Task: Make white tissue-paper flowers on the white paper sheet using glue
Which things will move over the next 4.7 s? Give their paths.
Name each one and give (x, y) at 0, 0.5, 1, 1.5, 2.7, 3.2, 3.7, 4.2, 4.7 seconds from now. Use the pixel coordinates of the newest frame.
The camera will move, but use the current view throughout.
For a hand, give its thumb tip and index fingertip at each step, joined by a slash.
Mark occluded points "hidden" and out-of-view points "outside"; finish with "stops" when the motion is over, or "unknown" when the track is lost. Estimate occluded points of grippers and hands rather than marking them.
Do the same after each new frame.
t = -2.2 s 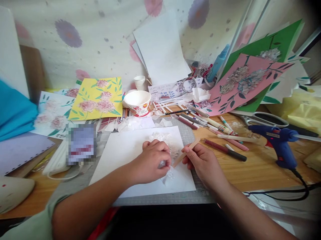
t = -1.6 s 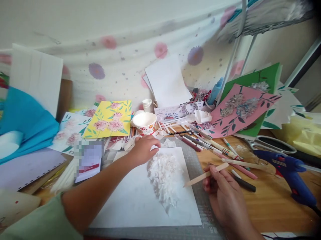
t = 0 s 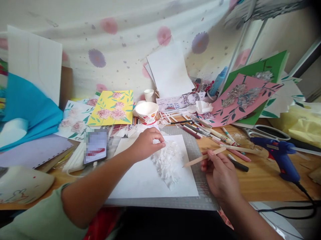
pointed wooden craft stick: (205, 157) (211, 170) (205, 175) (202, 171) (208, 172) (203, 171) (202, 170) (202, 171) (218, 188)
small white tissue piece: (165, 145) (178, 176) (177, 178) (177, 180) hidden hidden hidden hidden hidden
small white tissue piece: hidden hidden hidden hidden hidden (154, 150) (157, 153) (178, 190) (179, 191)
left hand: (166, 146)/(163, 147) (176, 176)/(173, 178) (180, 183)/(177, 177) (176, 177)/(180, 180) (160, 150)/(163, 149) (155, 153)/(157, 147) (155, 154)/(154, 151) (173, 191)/(174, 196) (173, 188)/(173, 191)
right hand: (208, 150)/(205, 153) (217, 166)/(213, 167) (204, 174)/(199, 174) (201, 168)/(198, 170) (210, 167)/(206, 168) (203, 167)/(200, 168) (202, 167)/(200, 169) (202, 167)/(201, 172) (218, 186)/(215, 186)

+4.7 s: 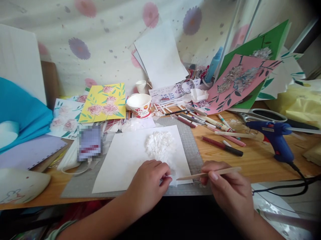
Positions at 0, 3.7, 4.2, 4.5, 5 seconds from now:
pointed wooden craft stick: (209, 174) hidden hidden (203, 191) (211, 184)
small white tissue piece: hidden (127, 146) (137, 160) (171, 169) (171, 174)
left hand: (167, 178)/(167, 181) (121, 149)/(122, 150) (135, 159)/(134, 161) (165, 171)/(165, 174) (164, 172)/(166, 175)

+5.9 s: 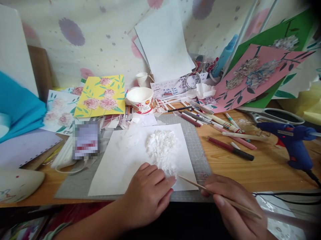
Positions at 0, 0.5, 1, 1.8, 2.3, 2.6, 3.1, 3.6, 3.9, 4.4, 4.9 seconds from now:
pointed wooden craft stick: (219, 196) hidden hidden (210, 190) (216, 185) (202, 186) (194, 181) (214, 177) (203, 176) (204, 181) (207, 167)
small white tissue piece: hidden hidden (126, 141) (167, 166) (172, 176) (172, 176) (172, 175) (172, 174) (167, 168) hidden hidden
left hand: (170, 187)/(175, 182) (123, 151)/(124, 148) (121, 145)/(120, 141) (160, 166)/(164, 168) (169, 174)/(170, 181) (170, 177)/(171, 184) (165, 170)/(167, 175) (172, 165)/(170, 172) (168, 160)/(168, 163) (169, 193)/(175, 184) (168, 191)/(172, 184)

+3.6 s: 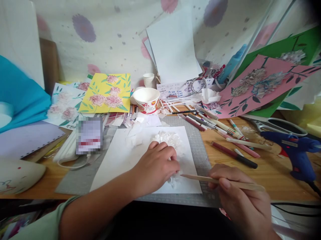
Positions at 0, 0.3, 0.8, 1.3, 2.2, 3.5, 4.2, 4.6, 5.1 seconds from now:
pointed wooden craft stick: (222, 181) (210, 180) (212, 185) (213, 171) (219, 177) (211, 170) (223, 170) stops
small white tissue piece: (177, 176) (173, 170) hidden hidden hidden hidden hidden hidden hidden
left hand: (177, 167)/(174, 173) (174, 161)/(174, 164) (173, 195)/(179, 186) (172, 192)/(176, 186) (173, 194)/(178, 183) (160, 180)/(162, 181) (131, 148)/(135, 144) (129, 137)/(132, 139) (136, 132)/(134, 133)
right hand: (221, 179)/(213, 180) (207, 177)/(200, 179) (209, 182)/(200, 183) (211, 168)/(207, 170) (217, 174)/(208, 175) (210, 165)/(207, 166) (224, 166)/(220, 166) (225, 165)/(219, 164) (228, 164)/(221, 163)

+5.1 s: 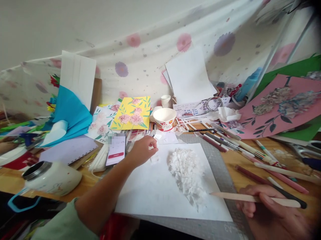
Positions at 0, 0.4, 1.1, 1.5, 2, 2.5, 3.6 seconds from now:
pointed wooden craft stick: (255, 199) (252, 197) (253, 200) (264, 200) (235, 208) (212, 195) (234, 200)
small white tissue piece: (157, 146) (177, 179) (184, 195) (189, 192) (195, 196) hidden (195, 205)
left hand: (155, 148)/(153, 149) (174, 181)/(167, 178) (176, 199)/(175, 198) (182, 188)/(185, 195) (190, 191)/(190, 200) (191, 193)/(190, 193) (197, 203)/(187, 207)
right hand: (259, 193)/(250, 191) (261, 193)/(253, 193) (264, 198)/(255, 196) (281, 202)/(267, 195) (229, 205)/(222, 209) (209, 190)/(211, 203) (246, 192)/(237, 195)

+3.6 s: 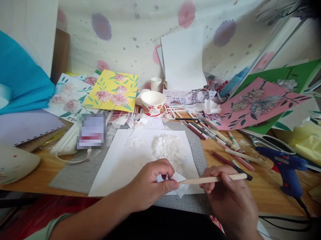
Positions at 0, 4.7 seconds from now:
pointed wooden craft stick: (213, 179) (227, 175)
left hand: (180, 184)/(170, 188) (142, 143)/(142, 145)
right hand: (223, 173)/(216, 176) (231, 171)/(225, 171)

